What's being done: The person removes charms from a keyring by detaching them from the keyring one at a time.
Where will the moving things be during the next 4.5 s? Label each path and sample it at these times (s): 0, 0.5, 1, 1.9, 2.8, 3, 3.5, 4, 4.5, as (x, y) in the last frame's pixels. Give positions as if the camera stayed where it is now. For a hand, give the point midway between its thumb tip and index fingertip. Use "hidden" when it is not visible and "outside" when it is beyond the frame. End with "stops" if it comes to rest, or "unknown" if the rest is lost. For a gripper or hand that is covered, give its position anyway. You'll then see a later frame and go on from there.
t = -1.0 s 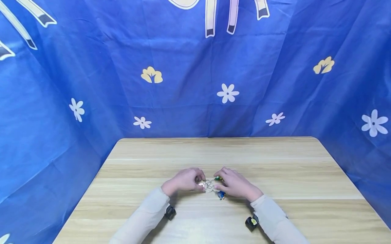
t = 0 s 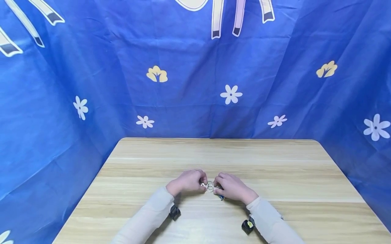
blue elephant charm: (222, 197) (222, 198) (222, 197) (216, 187) (222, 186) stops
gray-blue animal charm: hidden hidden hidden (219, 185) (217, 186) (217, 187) (207, 190) stops
left hand: (195, 188) (195, 188) (199, 186) (203, 185) (202, 180) stops
right hand: (205, 190) (205, 190) (203, 189) (207, 179) (208, 176) (207, 176) (204, 177) (206, 177) (208, 175)

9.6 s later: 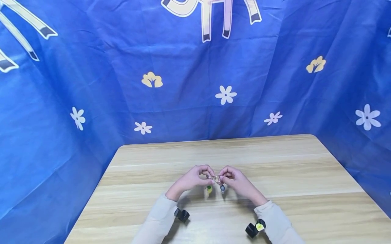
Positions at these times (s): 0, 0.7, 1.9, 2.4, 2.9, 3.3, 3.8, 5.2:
blue elephant charm: (222, 188) (224, 188) (223, 186) (223, 188) (221, 187) (220, 182) (227, 182) (227, 176)
right hand: (210, 178) (211, 178) (210, 178) (210, 179) (209, 179) (213, 175) (219, 174) (216, 165)

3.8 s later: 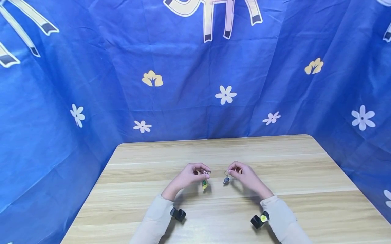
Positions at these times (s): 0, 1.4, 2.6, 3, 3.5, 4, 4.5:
gray-blue animal charm: hidden hidden (211, 185) (212, 185) (211, 190) (215, 192) (217, 194)
right hand: (218, 173) (215, 164) (206, 176) (203, 181) (201, 186) (202, 184) (203, 181)

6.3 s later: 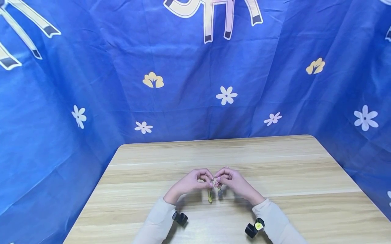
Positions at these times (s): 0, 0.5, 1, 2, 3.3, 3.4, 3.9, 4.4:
keyring with key and yellow-green charm: (210, 192) (208, 193) (209, 190) (212, 187) (207, 190) (211, 191) (215, 186) (212, 188)

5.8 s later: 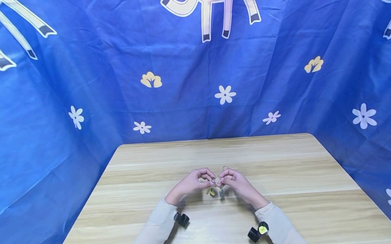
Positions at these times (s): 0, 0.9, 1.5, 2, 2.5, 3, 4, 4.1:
keyring with key and yellow-green charm: (211, 188) (212, 188) (210, 188) (208, 183) stops
gray-blue animal charm: (222, 194) (220, 192) (218, 192) (222, 184) (236, 179) (236, 179) (235, 175) (235, 175)
left hand: (204, 183) (203, 183) (202, 182) (201, 177) (200, 176) stops
right hand: (210, 180) (208, 184) (208, 184) (215, 175) (227, 170) (230, 167) (226, 163) (225, 163)

